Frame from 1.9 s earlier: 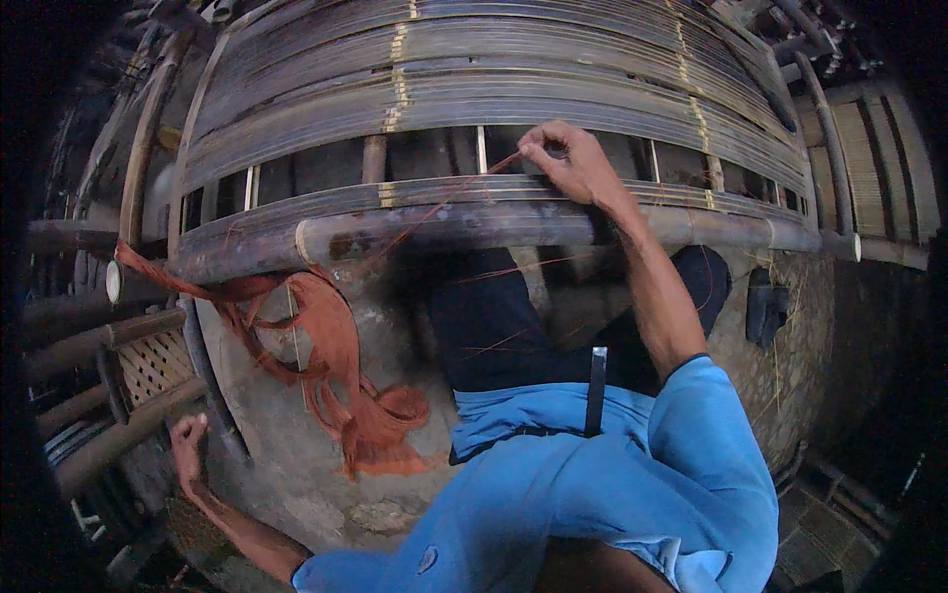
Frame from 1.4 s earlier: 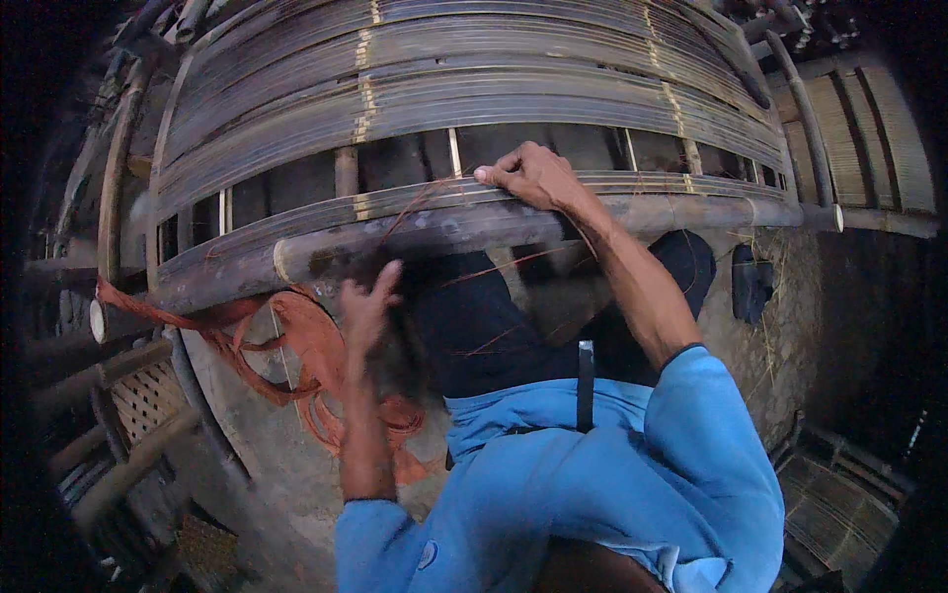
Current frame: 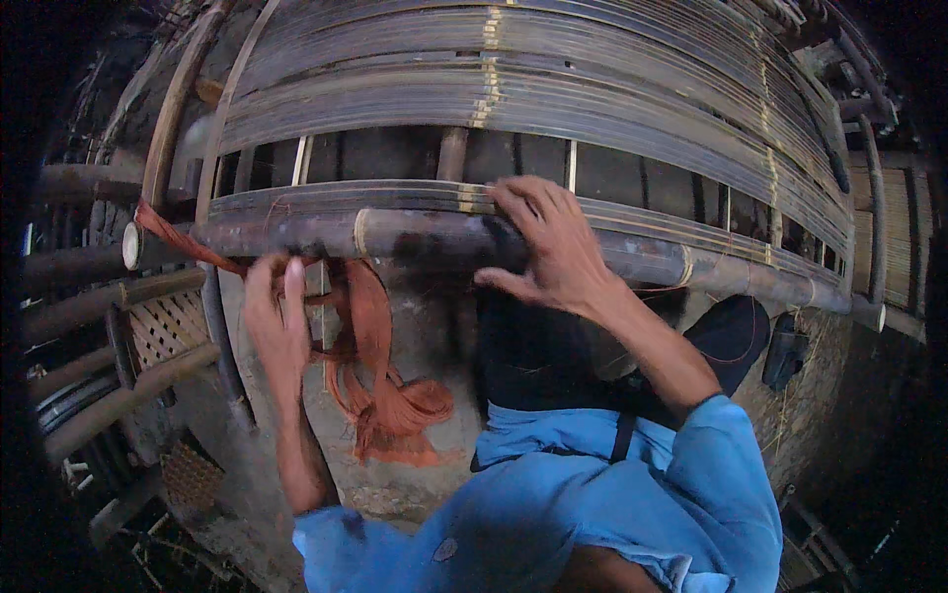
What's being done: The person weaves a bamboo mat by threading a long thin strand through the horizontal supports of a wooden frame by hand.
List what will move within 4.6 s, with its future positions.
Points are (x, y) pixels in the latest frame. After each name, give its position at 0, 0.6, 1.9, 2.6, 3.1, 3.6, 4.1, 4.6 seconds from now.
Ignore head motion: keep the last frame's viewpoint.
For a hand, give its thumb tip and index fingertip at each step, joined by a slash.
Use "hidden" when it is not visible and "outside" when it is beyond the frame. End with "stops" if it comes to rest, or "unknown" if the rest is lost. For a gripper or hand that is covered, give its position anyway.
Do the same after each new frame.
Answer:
thin orange strand: (274, 215) hidden (263, 214) (297, 213) (296, 208) (295, 210) hidden hidden
left hand: (294, 269)/(289, 261) (341, 177)/(330, 189) (240, 246)/(234, 242) (252, 185)/(246, 191) (256, 213)/(228, 222) (272, 254)/(261, 257) (228, 195)/(234, 188) (232, 191)/(234, 194)
right hand: (481, 280)/(488, 203) (449, 267)/(465, 181) (454, 205)/(467, 175) (340, 197)/(381, 194) (340, 184)/(378, 189) (332, 190)/(370, 185) (257, 234)/(244, 188) (248, 212)/(249, 197)

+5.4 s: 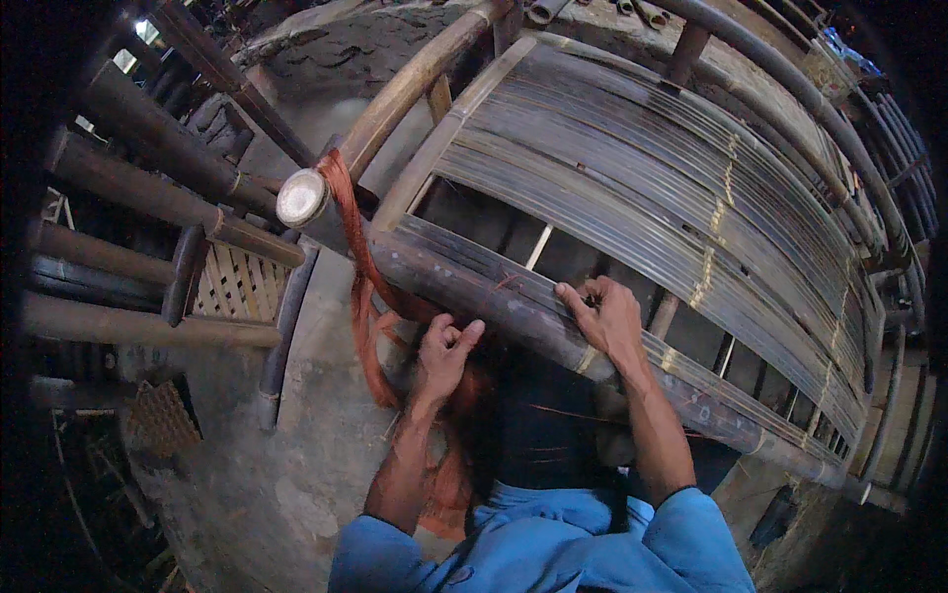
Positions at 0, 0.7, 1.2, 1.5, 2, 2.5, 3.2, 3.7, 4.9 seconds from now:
thin orange strand: (501, 283) (413, 319) (476, 347) (461, 391) (427, 296) (495, 266) (477, 252) (526, 249) (446, 304)
left hand: (475, 324)/(455, 316) (367, 305)/(399, 349) (427, 375)/(427, 401) (434, 411)/(419, 424) (202, 263)/(211, 233) (510, 244)/(511, 224) (434, 267)/(436, 246) (211, 434)/(202, 425) (328, 400)/(319, 390)
right hand: (559, 289)/(581, 297) (559, 287)/(582, 301) (484, 316)/(503, 299) (464, 360)/(507, 351) (553, 265)/(552, 256) (531, 265)/(529, 261) (566, 267)/(560, 270) (583, 251)/(577, 248) (546, 277)/(542, 267)

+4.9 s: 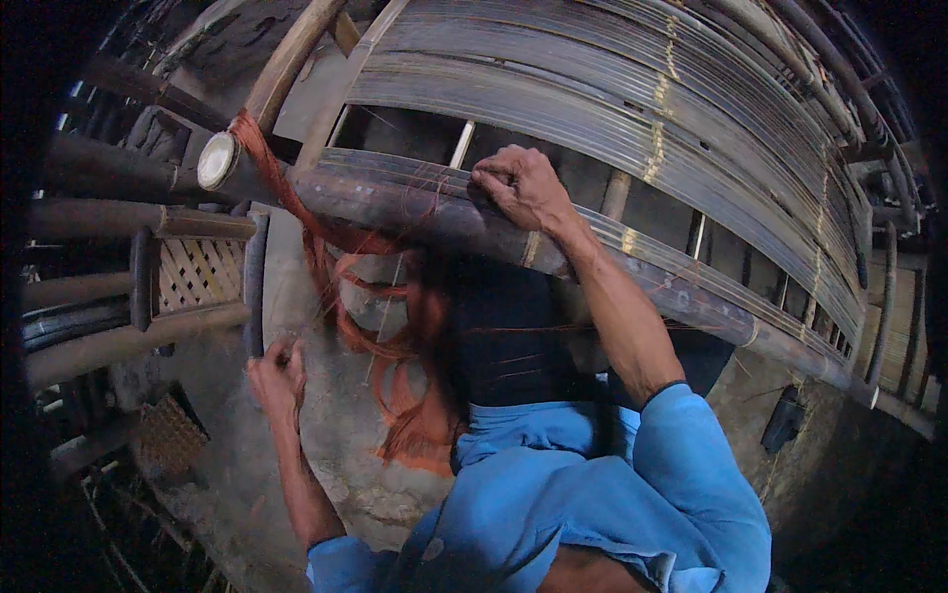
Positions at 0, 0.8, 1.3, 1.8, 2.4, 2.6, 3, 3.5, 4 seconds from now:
thin orange strand: (397, 234) (435, 186) (407, 219) (430, 193) (423, 264) (375, 309) (421, 194) stops
left hand: (291, 356)/(282, 348) (416, 237)/(409, 237) (261, 381)/(269, 393) (378, 258)/(361, 238) (320, 305)/(351, 343) (285, 340)/(314, 369) (257, 262)/(258, 270) (376, 126)/(357, 129) (295, 130)/(296, 134)
right hand: (477, 177)/(473, 168) (489, 163)/(501, 170) (493, 166)/(504, 171) (490, 164)/(499, 162) (418, 247)/(450, 236) (391, 268)/(422, 253) (568, 154)/(557, 126) (570, 157)/(565, 132) (576, 180)/(570, 155)

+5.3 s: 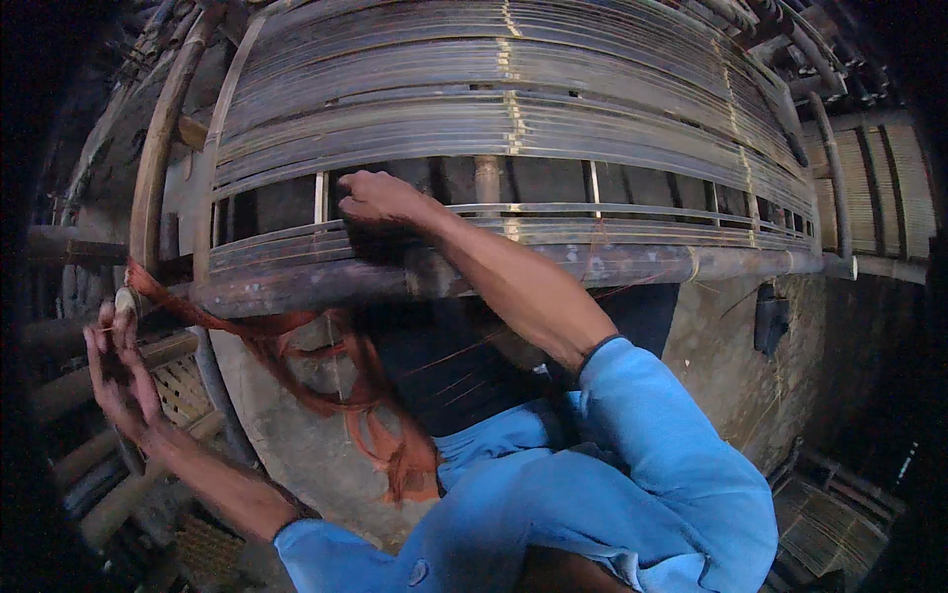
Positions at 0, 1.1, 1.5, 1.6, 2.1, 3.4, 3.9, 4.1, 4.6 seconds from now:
thin orange strand: (598, 237) (598, 237) (598, 237) (598, 237) (598, 237) (598, 237) (598, 237) (598, 237) (408, 274)
thin orange strand: (244, 264) (328, 215) (257, 281) (245, 306) (319, 242) (282, 267) (290, 256) (290, 256) hidden
left hand: (112, 327)/(117, 305) (327, 222)/(306, 163) (178, 383)/(168, 375) (173, 427)/(165, 426) (202, 566)/(196, 573) (195, 324)/(214, 350) (354, 330)/(348, 327) (556, 316)/(528, 304) (177, 375)/(194, 353)
right hand: (338, 203)/(335, 185) (332, 205)/(332, 205) (325, 204)/(326, 199) (306, 217)/(304, 213) (356, 194)/(366, 182) (377, 221)/(403, 223) (645, 204)/(652, 213) (642, 206)/(646, 215) (634, 196)/(628, 189)

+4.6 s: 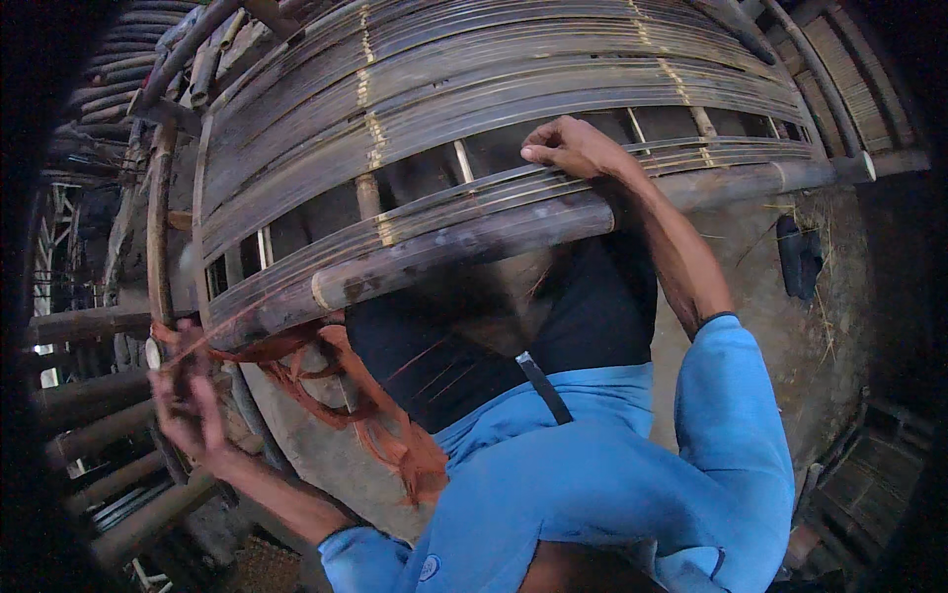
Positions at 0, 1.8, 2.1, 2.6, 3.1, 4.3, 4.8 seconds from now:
thin orange strand: (296, 283) (385, 243) (413, 219) (438, 226) (433, 278) (457, 238) (457, 238)
left hand: (164, 363)/(172, 350) (212, 438)/(223, 446) (303, 292)/(292, 309) (397, 247)/(391, 249) (386, 377)/(400, 398) (394, 408)/(406, 364) (619, 229)/(626, 205)
right hand: (525, 154)/(531, 150) (499, 146)/(506, 143) (511, 169)/(532, 170) (514, 173)/(531, 168) (514, 183)/(522, 169) (642, 174)/(633, 159) (627, 180)/(636, 156)

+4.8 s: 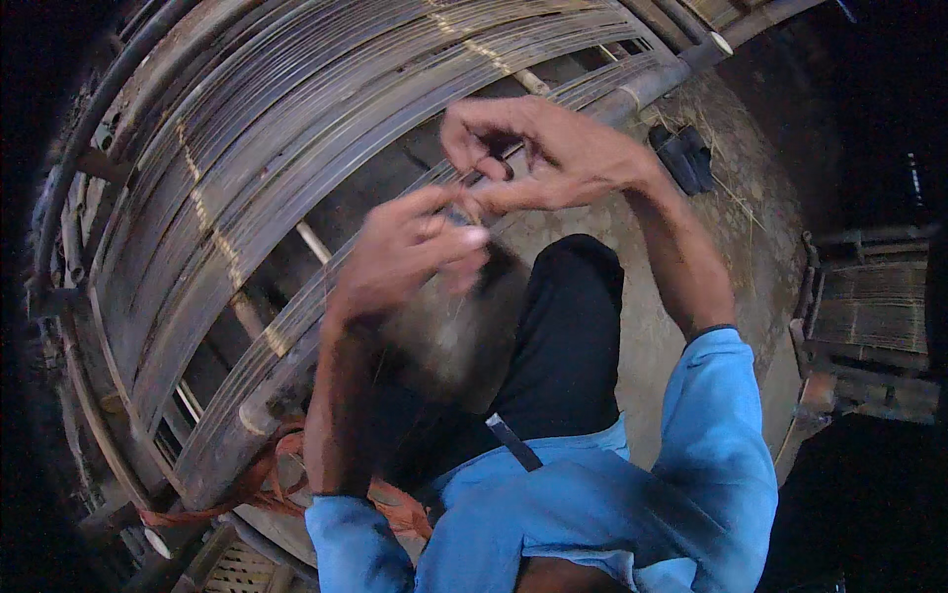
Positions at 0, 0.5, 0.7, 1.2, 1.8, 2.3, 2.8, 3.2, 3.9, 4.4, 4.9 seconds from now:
thin orange strand: (477, 208) (442, 170) (439, 194) (390, 175) (448, 174) (469, 137) (454, 130) (398, 260) (509, 181) (555, 194) (537, 213)
left hand: (482, 240)/(483, 208) (382, 303)/(393, 319) (394, 351)/(404, 361) (263, 333)/(267, 338) (423, 172)/(408, 178) (468, 135)/(452, 123) (399, 187)/(377, 205) (252, 563)/(237, 576) (506, 201)/(518, 209) (621, 267)/(594, 296) (640, 328)/(632, 343)
right hand: (467, 186)/(467, 156) (500, 117)/(488, 111) (498, 111)/(487, 104) (486, 114)/(471, 107) (469, 146)/(449, 146) (472, 127)/(467, 131) (507, 94)/(503, 93) (522, 94)/(525, 111) (594, 359)/(578, 359) (486, 121)/(492, 127) (488, 140)/(503, 144)

